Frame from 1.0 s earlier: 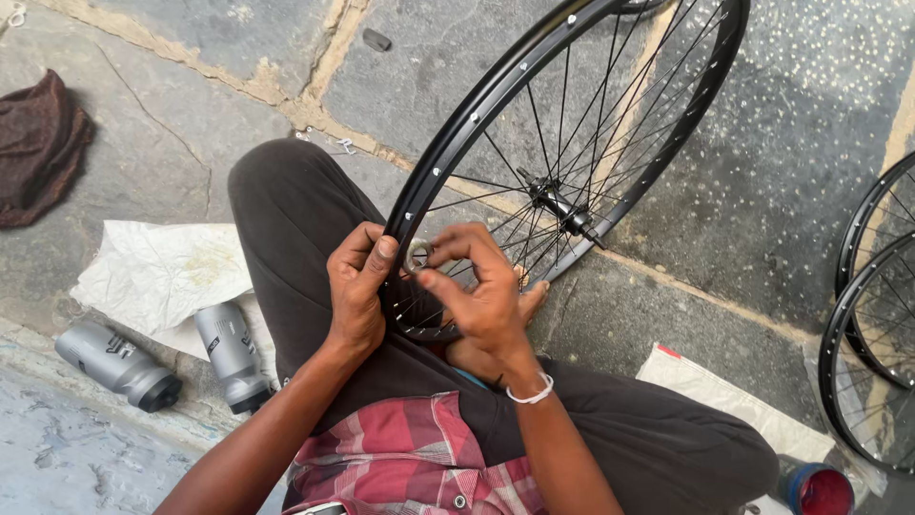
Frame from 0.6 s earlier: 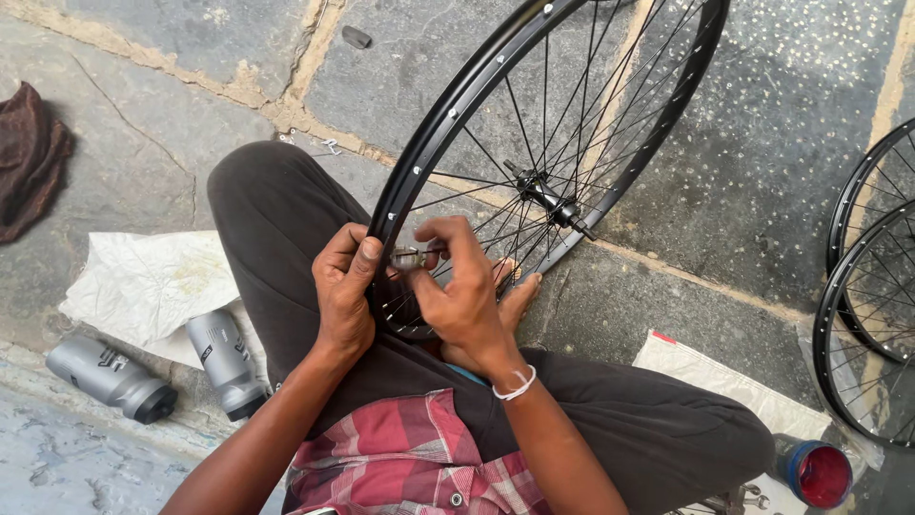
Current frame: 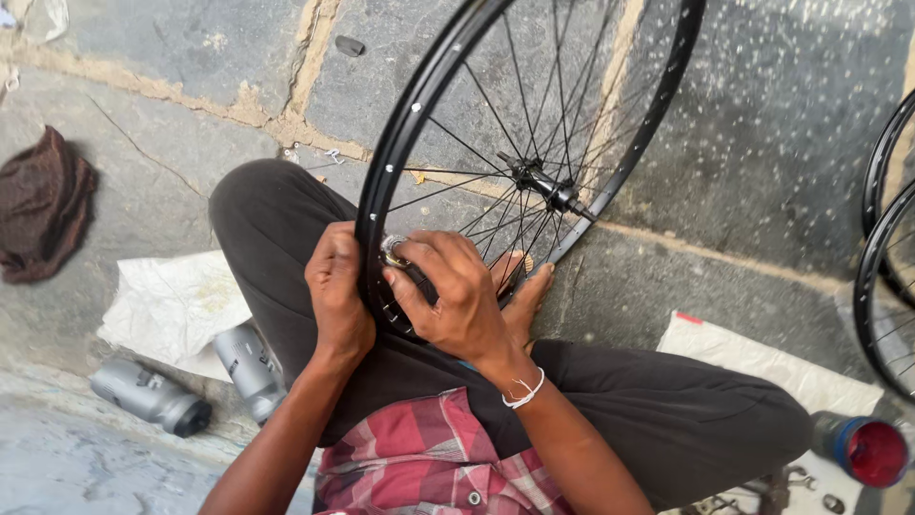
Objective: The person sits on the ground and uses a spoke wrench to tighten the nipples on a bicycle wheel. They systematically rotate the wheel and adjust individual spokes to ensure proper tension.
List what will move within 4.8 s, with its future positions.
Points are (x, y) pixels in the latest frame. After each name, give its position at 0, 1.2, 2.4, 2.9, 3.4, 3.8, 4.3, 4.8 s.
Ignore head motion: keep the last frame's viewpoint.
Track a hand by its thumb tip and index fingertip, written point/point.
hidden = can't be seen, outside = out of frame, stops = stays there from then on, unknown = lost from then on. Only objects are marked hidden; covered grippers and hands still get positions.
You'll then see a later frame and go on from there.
round metal spoke wrench: (393, 250) (374, 224) (424, 209) (402, 251) (394, 253) (396, 249) (395, 244) (400, 251)
left hand: (341, 236)/(371, 240) (334, 216)/(346, 217) (337, 164)/(374, 205) (365, 244)/(384, 264) (340, 242)/(347, 237) outside/(350, 497) outside/(330, 508) (68, 451)/(99, 431)
right hand: (390, 274)/(403, 247) (377, 237)/(374, 178) (414, 226)/(432, 206) (423, 273)/(413, 257) (409, 258)/(399, 214) (407, 269)/(399, 222) (419, 268)/(413, 248) (410, 265)/(420, 235)

